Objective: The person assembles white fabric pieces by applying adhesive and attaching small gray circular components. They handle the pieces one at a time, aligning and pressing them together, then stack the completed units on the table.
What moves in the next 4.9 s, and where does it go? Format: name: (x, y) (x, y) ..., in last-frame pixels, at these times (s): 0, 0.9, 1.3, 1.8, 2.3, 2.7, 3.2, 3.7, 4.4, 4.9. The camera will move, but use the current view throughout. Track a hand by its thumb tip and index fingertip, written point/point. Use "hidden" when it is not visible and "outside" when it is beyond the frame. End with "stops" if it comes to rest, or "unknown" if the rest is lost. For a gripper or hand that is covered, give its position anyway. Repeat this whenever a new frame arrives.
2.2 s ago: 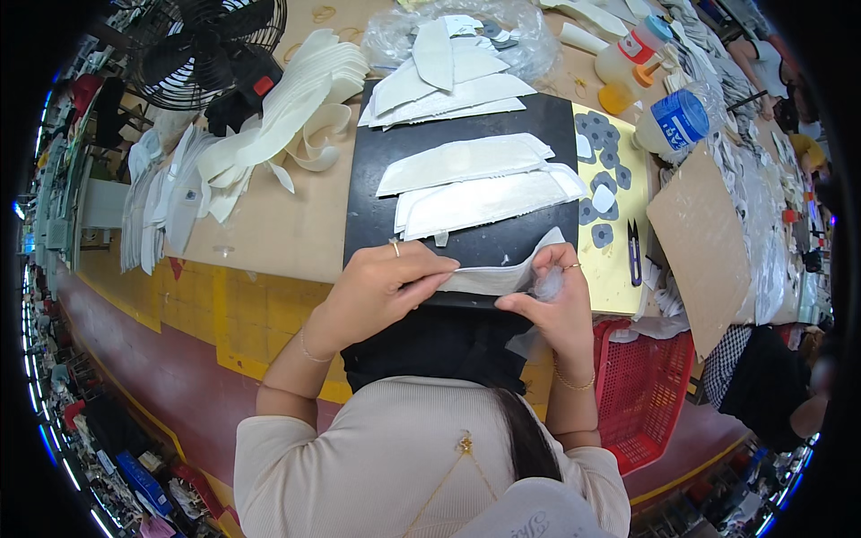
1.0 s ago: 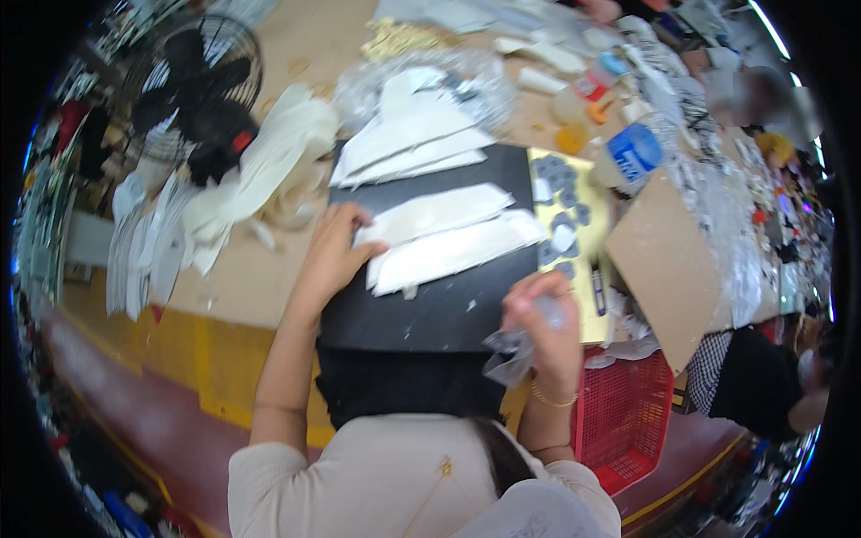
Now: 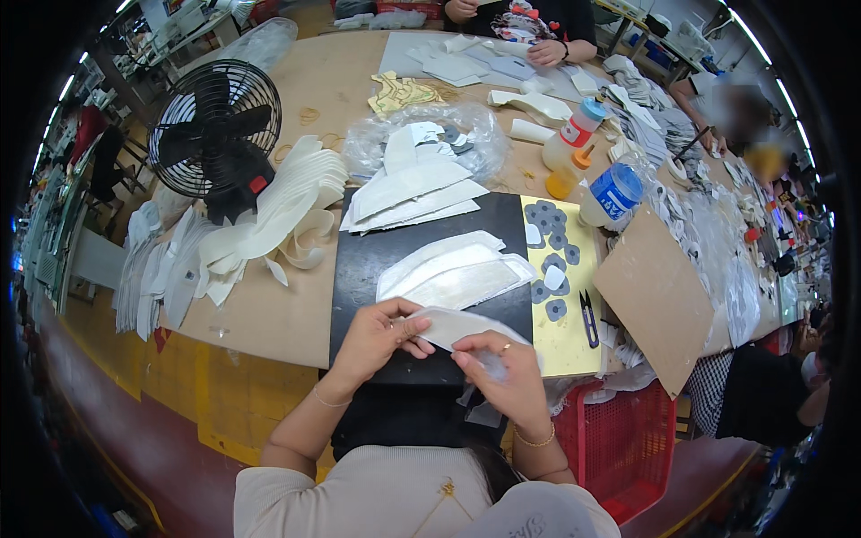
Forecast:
white curved fabric piece: (471, 328) (481, 342) (474, 343) (474, 333) (474, 361) (498, 328) (413, 186) stops
white curved fabric piece: (464, 284) (464, 284) (464, 284) (464, 284) (464, 284) (464, 284) (464, 284) (452, 298) (463, 295) (458, 303)
wad of clear plastic film: (488, 369) (459, 371) (454, 378) (471, 381) (509, 364) (609, 377) (613, 374) (484, 352) (455, 345) (457, 350)
left hand: (424, 317)/(431, 309) (413, 365)/(430, 340) (425, 365)/(425, 361) (427, 366)/(433, 355) (424, 366)/(440, 355) (407, 323)/(423, 309) (382, 220)/(361, 198) (414, 320)/(405, 300) (412, 337)/(422, 315) (419, 341)/(426, 333)
right hand: (456, 359)/(458, 348) (431, 356)/(434, 359) (424, 370)/(427, 369) (443, 370)/(454, 375) (467, 370)/(503, 356) (626, 350)/(636, 346) (639, 346)/(651, 349) (451, 345)/(453, 337) (424, 328)/(424, 330) (427, 340)/(429, 341)

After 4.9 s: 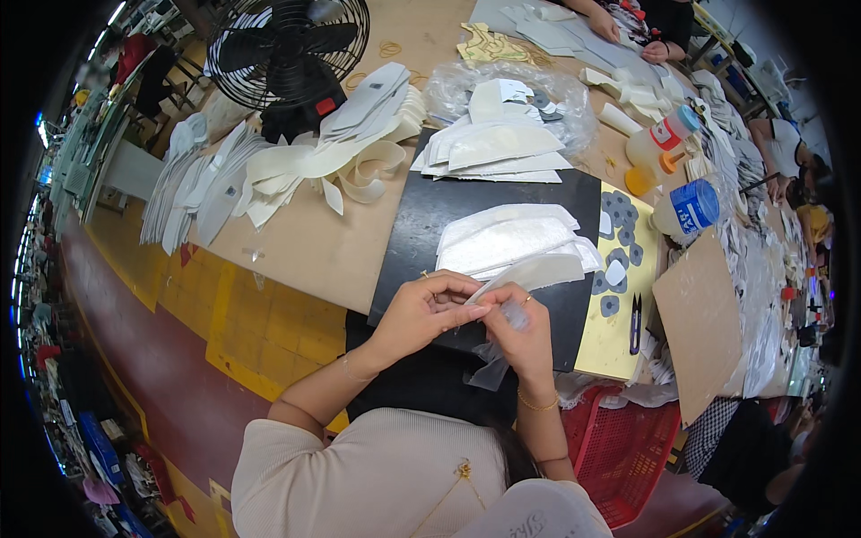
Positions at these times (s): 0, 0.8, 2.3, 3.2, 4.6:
white curved fabric piece: (525, 274) (511, 320) (505, 155) stops
white curved fabric piece: (509, 243) (509, 243) (508, 249) (524, 257) (526, 262)
wad of clear plastic film: (509, 323) (556, 339) (564, 331) (487, 305) (489, 312)
left hand: (473, 305)/(480, 298) (478, 313)/(487, 303) (469, 272)/(457, 238) (448, 296)/(469, 263) (447, 304)/(469, 273)
right hand: (481, 306)/(482, 307) (521, 334)/(550, 325) (531, 313)/(538, 311) (462, 288)/(469, 285) (463, 294)/(469, 294)

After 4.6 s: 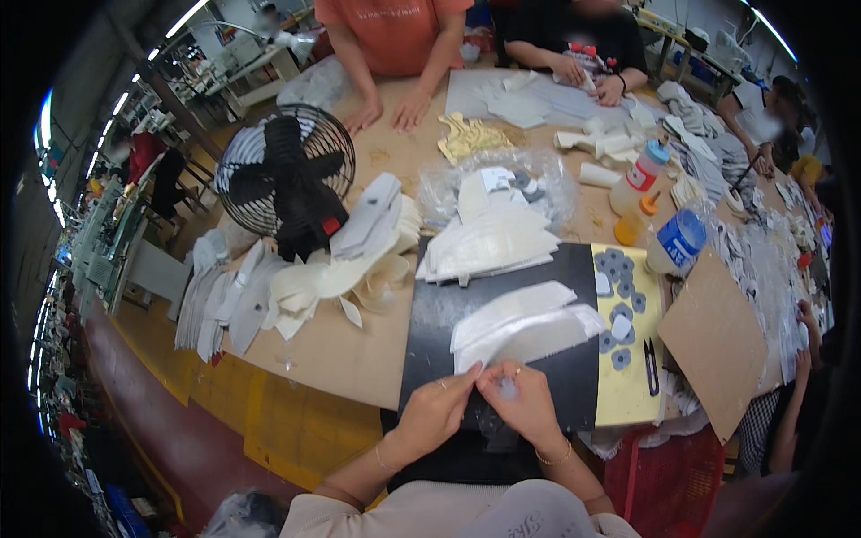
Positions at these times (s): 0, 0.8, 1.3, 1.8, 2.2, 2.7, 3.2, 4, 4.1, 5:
white curved fabric piece: (534, 338) (541, 344) (543, 348) (540, 341) (543, 343) (539, 346) (533, 342) (530, 348) (530, 349) (518, 358)
wad of clear plastic film: (504, 391) hidden hidden hidden hidden hidden (504, 383) (501, 403) (499, 404) (597, 451)
left hand: (466, 390)/(481, 361) (471, 370)/(473, 355) (481, 362)/(485, 346) (476, 364)/(480, 348) (476, 366)/(481, 351) (474, 376)/(478, 358) (467, 380)/(472, 363) (475, 395)/(475, 379) (473, 395)/(473, 379) (458, 394)/(461, 379)
right hand: (479, 380)/(485, 378) (474, 375)/(481, 376) (486, 366)/(489, 367) (490, 362)/(499, 373) (492, 356)/(494, 369) (479, 374)/(486, 373) (479, 373)/(482, 369) (480, 392)/(485, 383) (480, 393)/(484, 385) (551, 479)/(572, 477)

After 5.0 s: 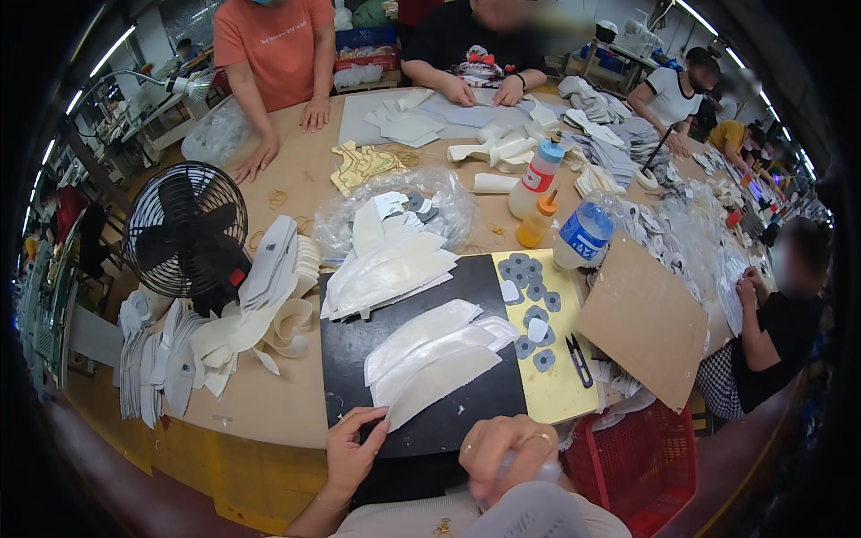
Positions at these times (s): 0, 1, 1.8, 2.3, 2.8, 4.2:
wad of clear plastic film: (518, 468) (515, 466) (763, 436) (786, 360) (776, 360) (767, 354)
right hand: (478, 500)/(495, 497) (519, 456)/(437, 408) (753, 423)/(821, 369) (778, 352)/(788, 343) (779, 340)/(778, 338) (774, 333)/(771, 329)

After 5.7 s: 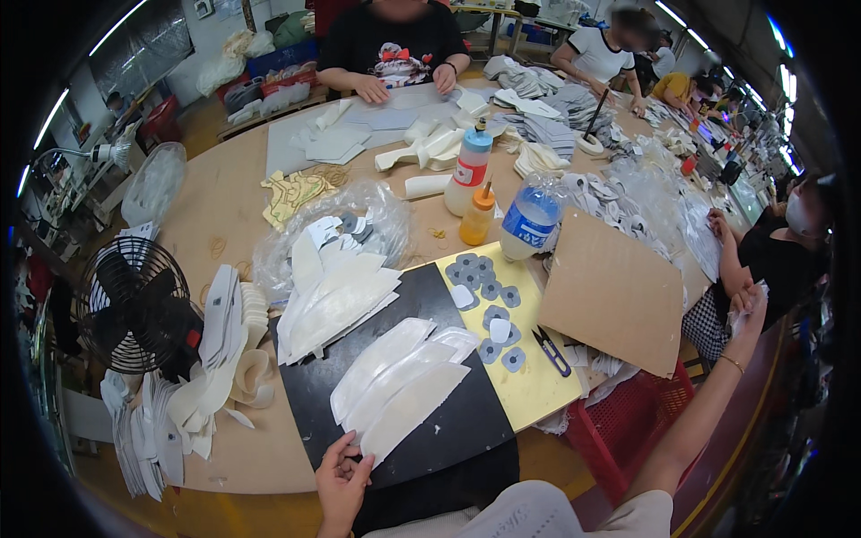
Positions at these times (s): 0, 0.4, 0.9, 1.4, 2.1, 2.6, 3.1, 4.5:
white curved fabric piece: (410, 408) (407, 407) (410, 406) (424, 397) (423, 394) (423, 400) (425, 417) (331, 307)
wad of clear plastic film: (747, 304) (750, 301) (451, 442) (397, 456) (387, 451) (395, 452) (446, 441) (556, 377)
left hand: (371, 458)/(352, 433) (366, 451)/(350, 426) (350, 444)/(332, 418) (371, 460)/(366, 441) (353, 448)/(351, 432) (353, 447)/(344, 433) (370, 461)/(372, 457) (305, 317)/(287, 300)
right hand: (753, 280)/(749, 278) (760, 277)/(758, 280) (437, 441)/(426, 429) (386, 451)/(387, 450) (377, 446)/(377, 444) (380, 459)/(386, 447) (417, 443)/(422, 438) (513, 376)/(520, 361)

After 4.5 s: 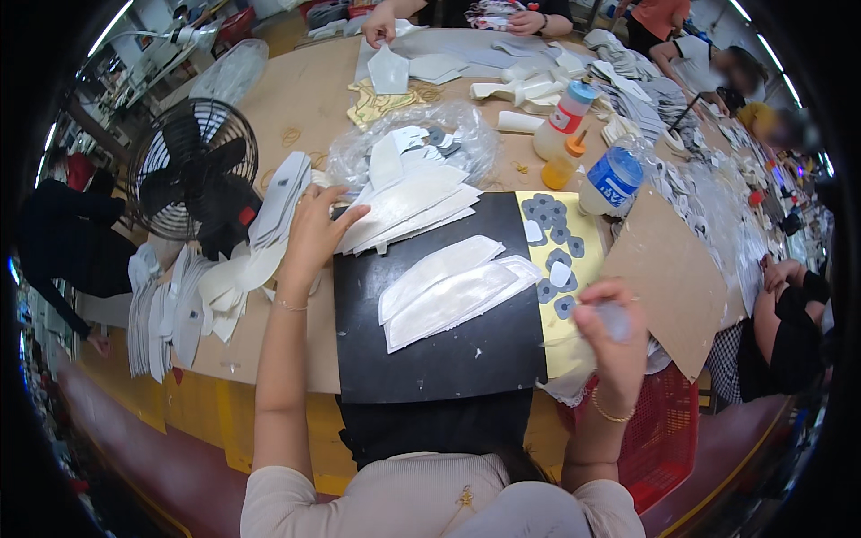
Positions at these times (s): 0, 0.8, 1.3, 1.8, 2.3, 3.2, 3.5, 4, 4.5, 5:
white curved fabric piece: (455, 300) (455, 300) (455, 300) (452, 300) (468, 301) (467, 314) (460, 331) (452, 359) (445, 355) (464, 285)
wad of clear plastic film: (609, 323) (449, 189) (529, 148) (516, 345) (458, 360) (465, 368) (500, 356) (522, 352) (636, 354) (617, 350)
left hand: (368, 214)/(351, 195) (436, 232)/(434, 204) (435, 232)/(430, 200) (412, 342)/(389, 313) (415, 359)/(417, 336) (423, 366)/(427, 359) (413, 359)/(417, 352) (399, 366)/(402, 362) (376, 360)/(379, 359) (379, 291)/(381, 275)
right hand: (571, 310)/(579, 298) (448, 189)/(444, 178) (505, 139)/(505, 132) (488, 335)/(492, 331) (422, 354)/(424, 350) (437, 365)/(445, 367) (464, 353)/(475, 355) (482, 354)/(507, 351) (644, 322)/(652, 322) (601, 331)/(609, 319)

